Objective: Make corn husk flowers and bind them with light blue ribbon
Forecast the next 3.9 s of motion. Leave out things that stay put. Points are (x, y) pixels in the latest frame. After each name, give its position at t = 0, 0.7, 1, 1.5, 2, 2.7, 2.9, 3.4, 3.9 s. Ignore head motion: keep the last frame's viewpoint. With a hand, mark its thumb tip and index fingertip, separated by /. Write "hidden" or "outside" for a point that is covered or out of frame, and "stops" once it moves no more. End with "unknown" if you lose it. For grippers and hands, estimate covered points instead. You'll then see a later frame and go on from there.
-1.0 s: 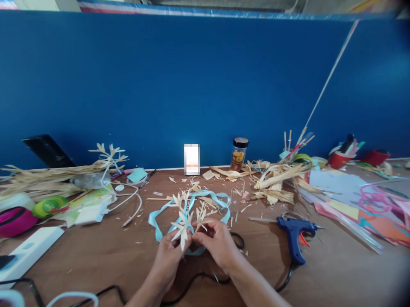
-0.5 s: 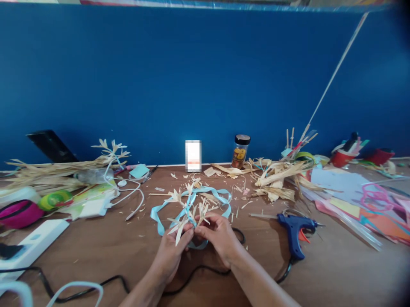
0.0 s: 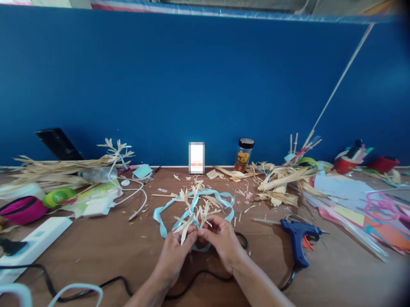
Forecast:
left hand: (199, 232)/(202, 229) (199, 232)/(199, 231) (200, 236)/(202, 231) (199, 232)/(199, 239) (198, 231)/(203, 236) (198, 231)/(203, 235) (198, 232)/(201, 236) (197, 230)/(200, 231) (195, 228)/(200, 229)
right hand: (197, 232)/(201, 225) (199, 233)/(202, 226) (202, 231)/(205, 227) (200, 231)/(202, 226) (197, 230)/(197, 229) (198, 232)/(198, 228) (199, 230)/(198, 226) (199, 227)/(199, 227) (203, 224)/(203, 227)

